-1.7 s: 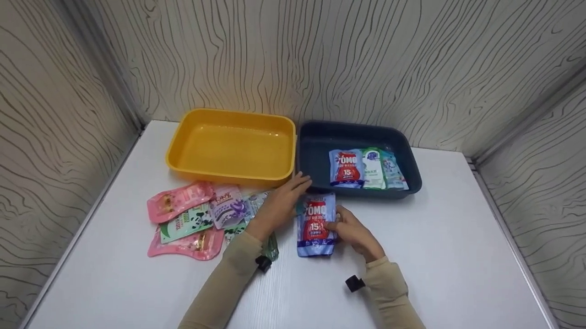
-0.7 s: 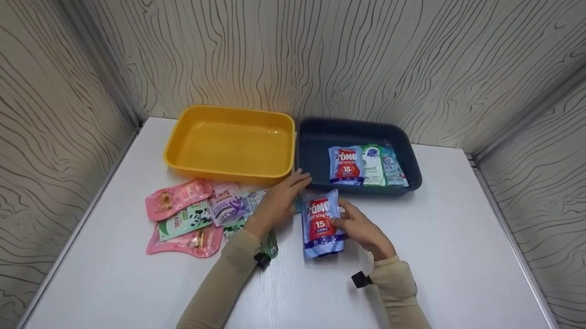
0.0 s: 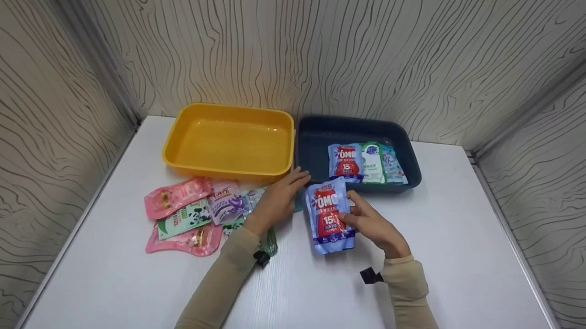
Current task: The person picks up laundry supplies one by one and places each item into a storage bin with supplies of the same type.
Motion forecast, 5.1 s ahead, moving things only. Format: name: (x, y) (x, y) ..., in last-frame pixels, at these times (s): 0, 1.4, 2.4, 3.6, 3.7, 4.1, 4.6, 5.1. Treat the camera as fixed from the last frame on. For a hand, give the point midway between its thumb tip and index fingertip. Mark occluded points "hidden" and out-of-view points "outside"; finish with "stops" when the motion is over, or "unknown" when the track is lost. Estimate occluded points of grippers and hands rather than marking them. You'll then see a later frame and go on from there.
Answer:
blue and red OMO detergent pouch: (330, 216) (346, 189) (335, 160) stops
right hand: (347, 211) (363, 185) (351, 161) (349, 161) (349, 162) (348, 163) (359, 163) (385, 165)

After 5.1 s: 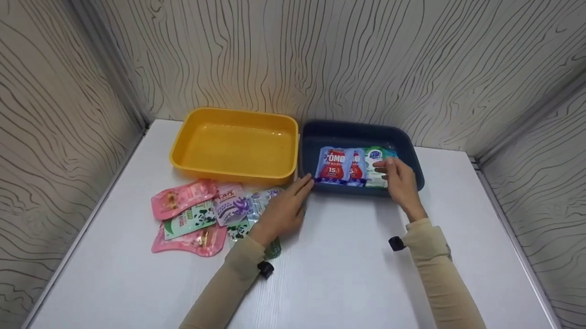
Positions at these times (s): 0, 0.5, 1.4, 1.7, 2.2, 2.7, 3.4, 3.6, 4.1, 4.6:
light blue fabric softener pouch: (266, 198) (266, 198) (285, 205) (285, 206) (284, 211) (287, 199) (299, 180) (304, 173) (315, 166) (318, 159)
left hand: (317, 200) (291, 205) (283, 208) (286, 209) (285, 210) (286, 200) (296, 181) (302, 175) (311, 168) (316, 166)
right hand: (388, 169) (387, 196) (387, 201) stops

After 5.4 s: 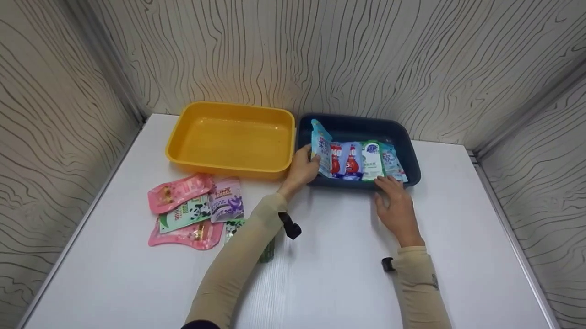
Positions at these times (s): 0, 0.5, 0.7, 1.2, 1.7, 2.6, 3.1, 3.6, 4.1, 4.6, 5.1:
green panda pouch: (247, 240) (247, 240) (247, 240) (247, 240) (247, 240) (247, 240) (247, 240) (247, 240) (245, 243) (240, 250) (237, 248)
left hand: (324, 157) (328, 160) (326, 159) (323, 167) (329, 179) (338, 182) (325, 191) (291, 208) (271, 239) (263, 240) (265, 238)
right hand: (382, 195) (382, 195) (382, 195) (382, 195) (382, 195) (382, 195) (381, 194) (347, 183) (297, 179) (278, 184) (278, 186)

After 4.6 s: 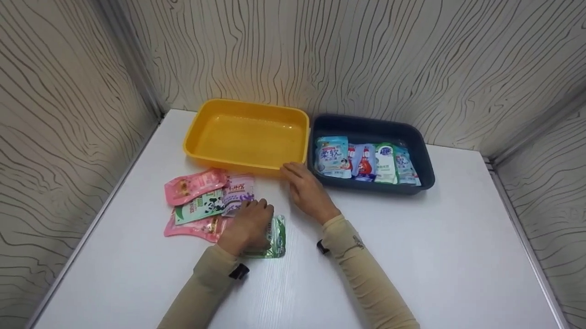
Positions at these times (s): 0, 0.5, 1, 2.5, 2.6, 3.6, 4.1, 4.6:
green panda pouch: (262, 238) (263, 234) (260, 235) (254, 185) (255, 184) (235, 140) (231, 131) (226, 132)
left hand: (275, 236) (276, 234) (270, 231) (255, 190) (255, 190) (232, 151) (231, 141) (225, 143)

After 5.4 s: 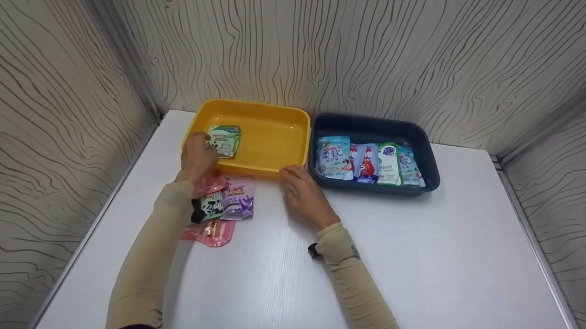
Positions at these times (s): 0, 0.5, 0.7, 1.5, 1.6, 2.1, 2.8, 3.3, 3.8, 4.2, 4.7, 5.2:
pink detergent pouch: (207, 186) (207, 186) (207, 186) (194, 189) (194, 189) (196, 193) (189, 196) (184, 194) (191, 180) (200, 171) (215, 154) (226, 141)
left hand: (221, 152) (220, 151) (216, 156) (204, 185) (205, 185) (207, 194) (202, 195) (196, 190) (202, 179) (212, 171) (223, 154) (226, 144)

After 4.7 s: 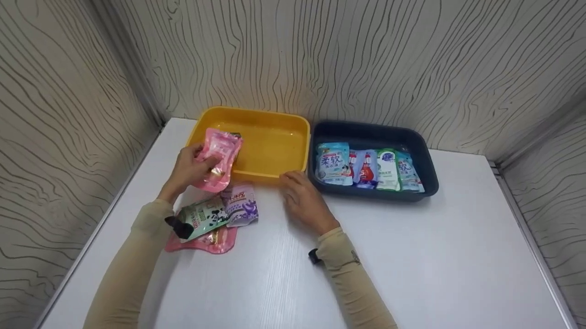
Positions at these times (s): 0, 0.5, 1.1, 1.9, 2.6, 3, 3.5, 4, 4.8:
pink detergent pouch: (217, 160) (227, 148) (235, 143) (239, 149) (238, 154) stops
left hand: (224, 160) (227, 151) (236, 149) (237, 159) (235, 160) (234, 166) (229, 188) (222, 213) (209, 215)

